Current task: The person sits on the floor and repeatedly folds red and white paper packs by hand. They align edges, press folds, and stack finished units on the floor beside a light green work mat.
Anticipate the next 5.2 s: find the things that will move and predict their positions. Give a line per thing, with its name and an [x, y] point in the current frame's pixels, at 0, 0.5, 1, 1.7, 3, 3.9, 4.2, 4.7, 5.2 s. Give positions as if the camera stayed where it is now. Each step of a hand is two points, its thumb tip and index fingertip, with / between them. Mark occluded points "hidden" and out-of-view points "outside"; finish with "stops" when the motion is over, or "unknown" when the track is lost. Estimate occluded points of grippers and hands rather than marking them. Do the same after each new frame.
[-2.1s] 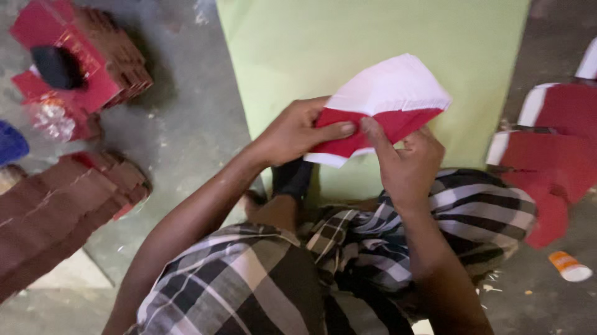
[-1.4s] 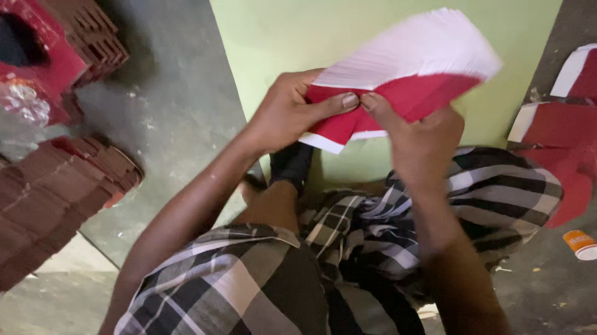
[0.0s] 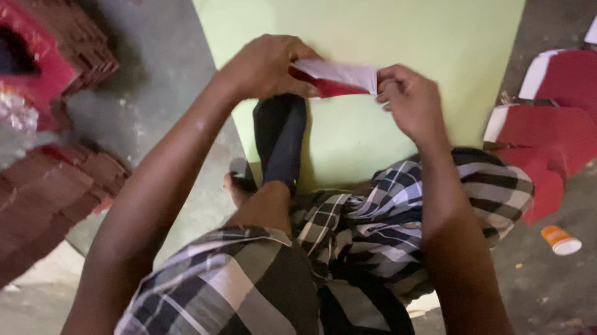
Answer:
stack of red and white paper blanks: [336, 79] [331, 84] [331, 84] [329, 77] [327, 79] [324, 76] stops
left hand: [314, 100]/[314, 65] [320, 118]/[325, 75] [323, 119]/[323, 74] [322, 116]/[320, 74] [322, 123]/[320, 75] [322, 124]/[314, 71] [319, 123]/[315, 73] [318, 118]/[315, 69] [318, 120]/[311, 70]
right hand: [389, 87]/[378, 84] [370, 72]/[378, 68] [370, 75]/[379, 67] [363, 68]/[364, 52] [363, 67]/[373, 61] [356, 69]/[366, 56] [351, 66]/[362, 57] [348, 64]/[350, 49] [348, 60]/[350, 44]

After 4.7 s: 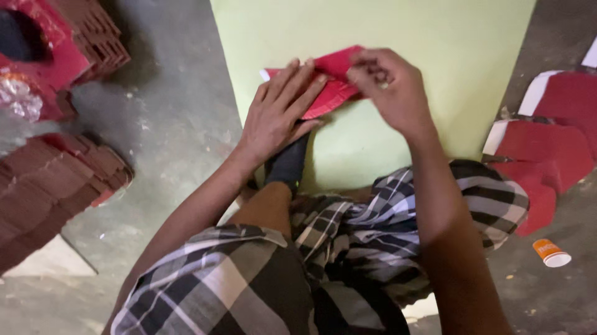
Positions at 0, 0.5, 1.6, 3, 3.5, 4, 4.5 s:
stack of red and white paper blanks: [330, 82] [329, 84] [326, 85] [322, 85] [321, 84] stops
left hand: [323, 126]/[322, 79] [323, 128]/[317, 80] [317, 126]/[313, 81] [316, 128]/[307, 81] [316, 130]/[306, 82] [312, 126]/[301, 83] [311, 122]/[302, 82]
right hand: [354, 74]/[356, 60] [354, 71]/[355, 56] [342, 74]/[353, 63] [348, 71]/[359, 65] [346, 65]/[352, 61] [336, 68]/[345, 60] [329, 70]/[339, 63]

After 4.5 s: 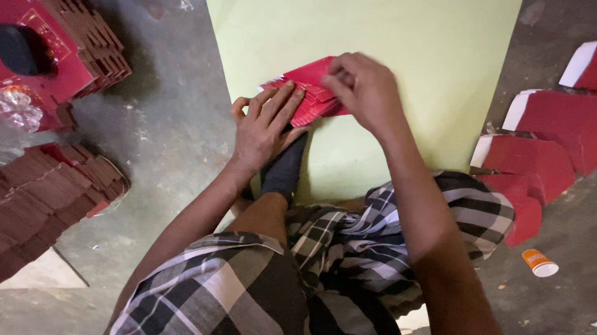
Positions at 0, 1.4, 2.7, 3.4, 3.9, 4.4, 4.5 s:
stack of red and white paper blanks: [312, 91] [306, 90] [306, 88] [304, 89] [304, 90] [304, 88] [300, 79]
left hand: [306, 129]/[297, 91] [280, 115]/[292, 92] [284, 117]/[289, 89] [283, 113]/[282, 87] [282, 113]/[283, 91] [286, 113]/[280, 87] [286, 111]/[280, 83]
right hand: [323, 80]/[333, 72] [323, 83]/[334, 68] [319, 78]/[326, 67] [324, 77]/[328, 62] [324, 79]/[330, 62] [323, 82]/[332, 69] [303, 83]/[310, 65]

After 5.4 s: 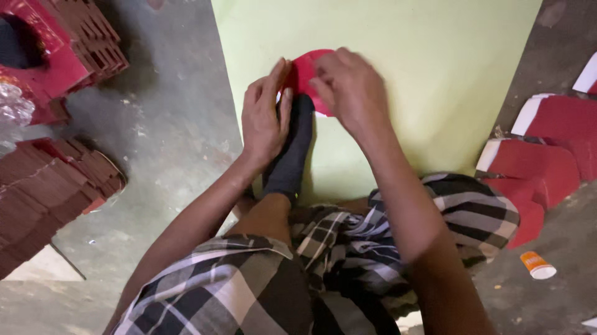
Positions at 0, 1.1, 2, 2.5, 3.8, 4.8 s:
stack of red and white paper blanks: [307, 76] [330, 87] [334, 91] [328, 92] [337, 93] [369, 98]
stack of red and white paper blanks: hidden hidden outside outside outside [293, 116]
left hand: [290, 90]/[282, 57] [329, 96]/[320, 56] outside outside outside [275, 132]/[279, 119]
right hand: [315, 82]/[320, 68] [341, 92]/[356, 114] [383, 50]/[388, 58] [380, 49]/[388, 57] [384, 62]/[389, 70] [301, 129]/[301, 137]

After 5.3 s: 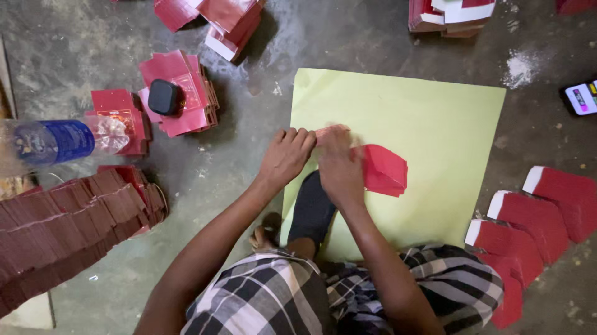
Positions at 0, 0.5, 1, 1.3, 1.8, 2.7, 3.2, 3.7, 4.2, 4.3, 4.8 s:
stack of red and white paper blanks: [323, 137] [336, 153] [351, 157] [358, 171] [357, 171] [356, 167] [356, 161] [348, 163] [351, 161] [349, 160] [354, 159]
left hand: [307, 149]/[309, 139] [327, 160]/[332, 159] [333, 166]/[332, 148] [343, 177]/[350, 158] [343, 182]/[352, 161] [343, 175]/[344, 166] [339, 173]/[341, 154] [335, 172]/[336, 165] [334, 173]/[339, 154] [331, 171]/[335, 148] [332, 165]/[335, 150]
right hand: [322, 162]/[327, 137] [344, 168]/[335, 160] [353, 168]/[353, 170] [364, 175]/[354, 179] [359, 171]/[349, 174] [354, 171]/[351, 172] [361, 167]/[361, 180] [357, 171]/[356, 179] [353, 175]/[357, 193] [347, 176]/[351, 185] [353, 169]/[356, 178]

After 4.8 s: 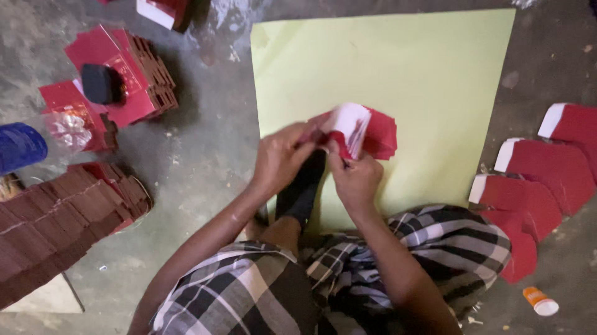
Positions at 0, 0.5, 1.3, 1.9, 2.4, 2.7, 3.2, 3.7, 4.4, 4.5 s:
stack of red and white paper blanks: [340, 130] [319, 123] [328, 120] [319, 136] [322, 136] [319, 132] [321, 134] [321, 133] [319, 135] [316, 130]
left hand: [311, 142]/[313, 124] [307, 122]/[307, 118] [307, 122]/[308, 103] [310, 162]/[315, 129] [314, 160]/[315, 131] [313, 161]/[314, 127] [312, 160]/[311, 129] stops
right hand: [336, 144]/[343, 153] [359, 136]/[354, 122] [364, 129]/[360, 119] [365, 125]/[360, 120] [348, 127]/[350, 117] [340, 125]/[350, 117] [347, 124]/[351, 113] [346, 122]/[345, 115] [346, 123]/[355, 118] [338, 121]/[340, 110]

